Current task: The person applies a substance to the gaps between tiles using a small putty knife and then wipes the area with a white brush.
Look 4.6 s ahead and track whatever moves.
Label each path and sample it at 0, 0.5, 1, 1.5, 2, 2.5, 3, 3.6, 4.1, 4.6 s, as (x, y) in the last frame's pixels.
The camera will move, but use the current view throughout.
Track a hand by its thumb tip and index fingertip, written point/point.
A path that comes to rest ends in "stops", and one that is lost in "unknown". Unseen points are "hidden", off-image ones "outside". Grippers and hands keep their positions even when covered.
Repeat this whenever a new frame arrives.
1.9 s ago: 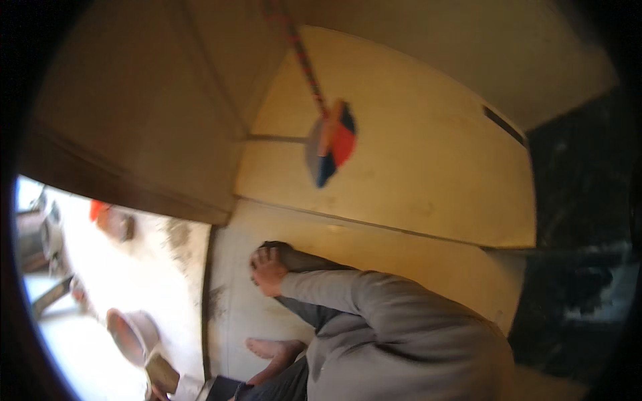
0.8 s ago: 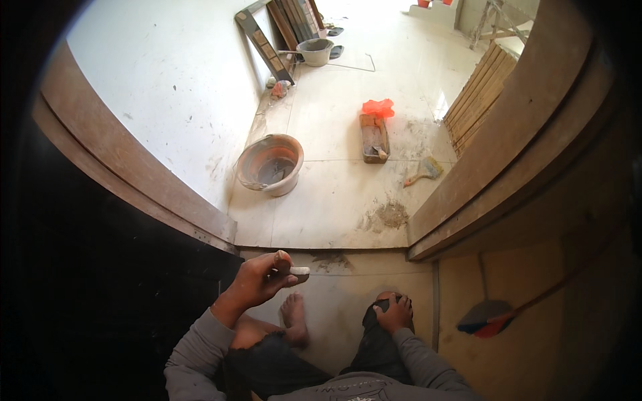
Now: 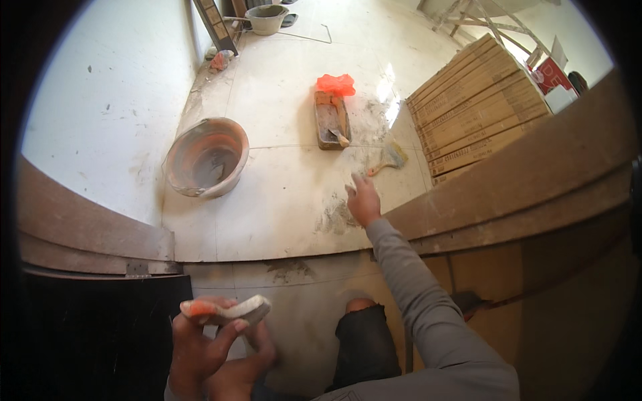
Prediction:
white brush with orange-tipped handle: (233, 312) (216, 252) (220, 275) (218, 316) (214, 319) (213, 238) (222, 217) stops
putty knife with wooden handle: (339, 136) (332, 130) (328, 149) (384, 258) (387, 283) (364, 296) (348, 190) (329, 145) (341, 171) (337, 175)
rectangular mortar tray: (332, 121) (332, 121) (332, 121) (332, 121) (332, 121) (332, 121) (332, 121) (323, 116) (326, 122) (322, 131)
left hand: (242, 324)/(226, 308) (219, 294)/(218, 286) (234, 308)/(220, 293) (219, 302)/(207, 287) (212, 298)/(202, 287) (191, 230)/(198, 231) (265, 221)/(265, 228) (309, 138)/(306, 145) (310, 144)/(307, 150) (305, 152)/(303, 158)
right hand: (348, 188)/(353, 174) (338, 141)/(341, 139) (355, 172)/(346, 170) (365, 280)/(355, 250) (359, 288)/(357, 290) (354, 308)/(360, 308) (344, 209)/(349, 205) (328, 173)/(330, 158) (340, 189)/(338, 189) (340, 193)/(330, 194)

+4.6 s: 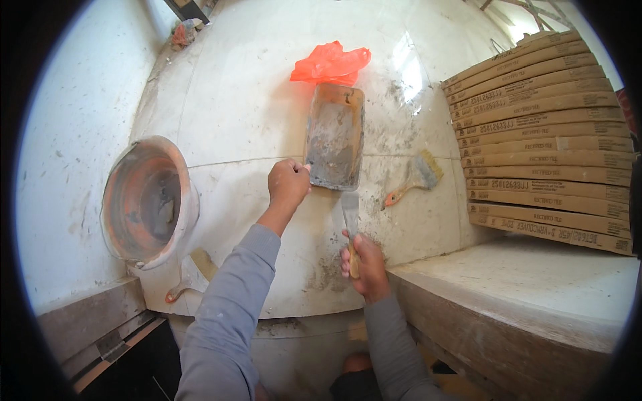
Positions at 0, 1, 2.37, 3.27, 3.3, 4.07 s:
white brush with orange-tipped handle: (193, 275) (193, 275) (212, 272) (279, 362) (280, 361) (222, 343)
putty knife with wooden handle: (352, 231) (374, 367) (370, 348) (368, 346) (367, 347) (308, 369)
left hand: (308, 168)/(306, 176) (228, 305)/(218, 304) (183, 261)/(171, 277) (279, 356)/(275, 347) (282, 355)/(277, 347) (222, 346)/(213, 340)
right hand: (358, 236)/(343, 232) (366, 365)/(377, 349) (363, 358)/(371, 347) (362, 357)/(370, 345) (362, 357)/(370, 345) (320, 385)/(316, 371)

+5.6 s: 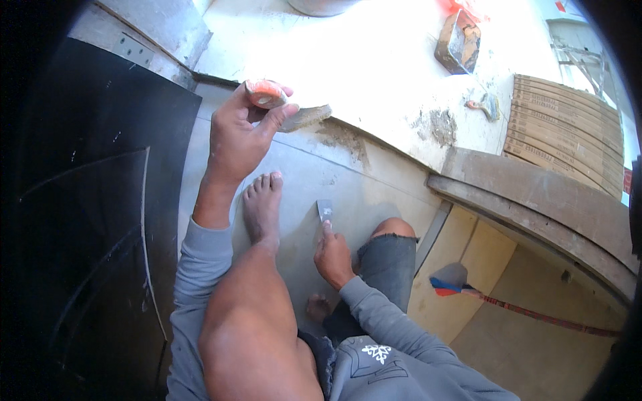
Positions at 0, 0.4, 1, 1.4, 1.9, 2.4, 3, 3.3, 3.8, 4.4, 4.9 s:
white brush with orange-tipped handle: (290, 109) (290, 107) (289, 107) (290, 112) (287, 108) (278, 118) (270, 124) (265, 121) (278, 121) (344, 153) (354, 149)
putty knife with wooden handle: (326, 216) (328, 199) (331, 202) (333, 190) (327, 200) (311, 256) (325, 187) (331, 182) (336, 184) (429, 220) (428, 222)
left hand: (291, 105)/(283, 90) (291, 105)/(284, 89) (290, 104)/(283, 89) (292, 109)/(284, 96) (288, 104)/(280, 90) (277, 111)/(273, 94) (267, 119)/(260, 103) (259, 121)/(253, 105) (274, 122)/(271, 107) (346, 155)/(344, 140) (356, 151)/(354, 140)
right hand: (323, 237)/(330, 216) (321, 232)/(328, 209) (324, 234)/(330, 213) (328, 220)/(336, 199) (325, 229)/(330, 210) (310, 280)/(315, 260) (318, 210)/(323, 195) (325, 205)/(331, 189) (329, 210)/(335, 193) (419, 242)/(426, 228) (417, 242)/(425, 228)

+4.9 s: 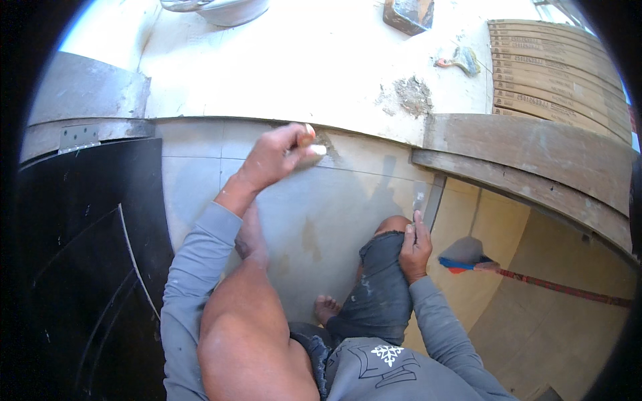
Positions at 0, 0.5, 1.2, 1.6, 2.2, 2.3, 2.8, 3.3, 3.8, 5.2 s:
white brush with orange-tipped handle: (309, 148) (338, 145) (353, 170) (351, 151) (332, 159) (320, 168) (194, 142) (177, 147) (220, 150) (247, 150)
left hand: (311, 151)/(306, 139) (339, 150)/(336, 138) (357, 171)/(350, 160) (349, 148)/(342, 144) (324, 170)/(325, 158) (313, 183)/(317, 167) (203, 152)/(201, 143) (185, 161)/(183, 151) (232, 176)/(234, 160) (254, 169)/(251, 156)

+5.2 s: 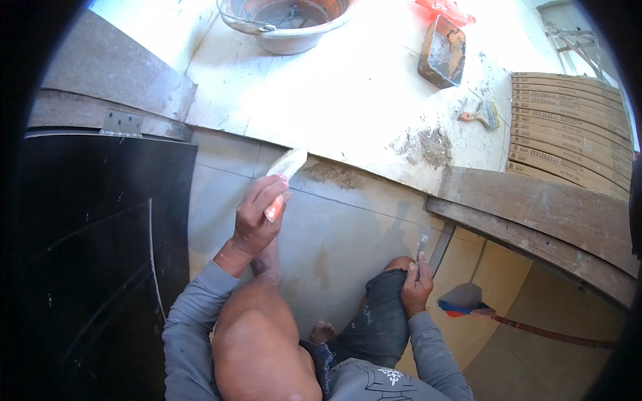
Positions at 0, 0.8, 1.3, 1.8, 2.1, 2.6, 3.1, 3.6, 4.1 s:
white brush with orange-tipped handle: (283, 178) (284, 177) (267, 177) (250, 183) stops
putty knife with wooden handle: (421, 247) (421, 245) (356, 228) (327, 202) (329, 191) (332, 192) (396, 177) (350, 216) (346, 196)
left hand: (286, 196)/(286, 185) (284, 191)/(281, 179) (267, 190)/(261, 179) (250, 196)/(244, 185) stops
right hand: (413, 266)/(421, 253) (413, 266)/(421, 253) (353, 247)/(362, 229) (321, 215)/(323, 214) (324, 201)/(324, 201) (326, 205)/(327, 201) (391, 189)/(387, 187) (346, 229)/(345, 227) (340, 205)/(339, 204)

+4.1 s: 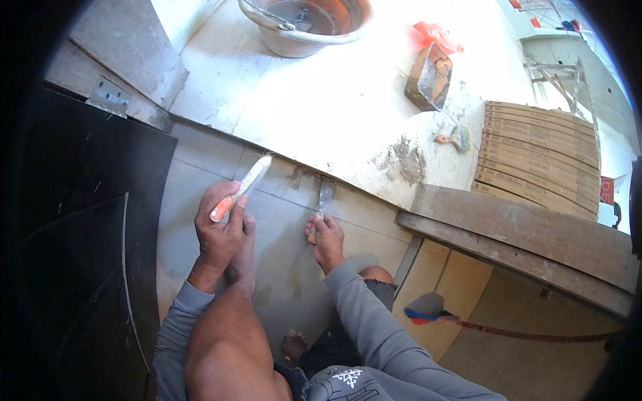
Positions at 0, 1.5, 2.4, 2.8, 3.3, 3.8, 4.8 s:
putty knife with wooden handle: (322, 207) (332, 211) (326, 233) (314, 206) (331, 211) (306, 232) (310, 207)
right hand: (316, 215)/(314, 213) (326, 219)/(324, 218) (324, 242)/(320, 241) (309, 214)/(307, 214) (330, 221)/(327, 217) (304, 240)/(302, 238) (305, 218)/(303, 213)

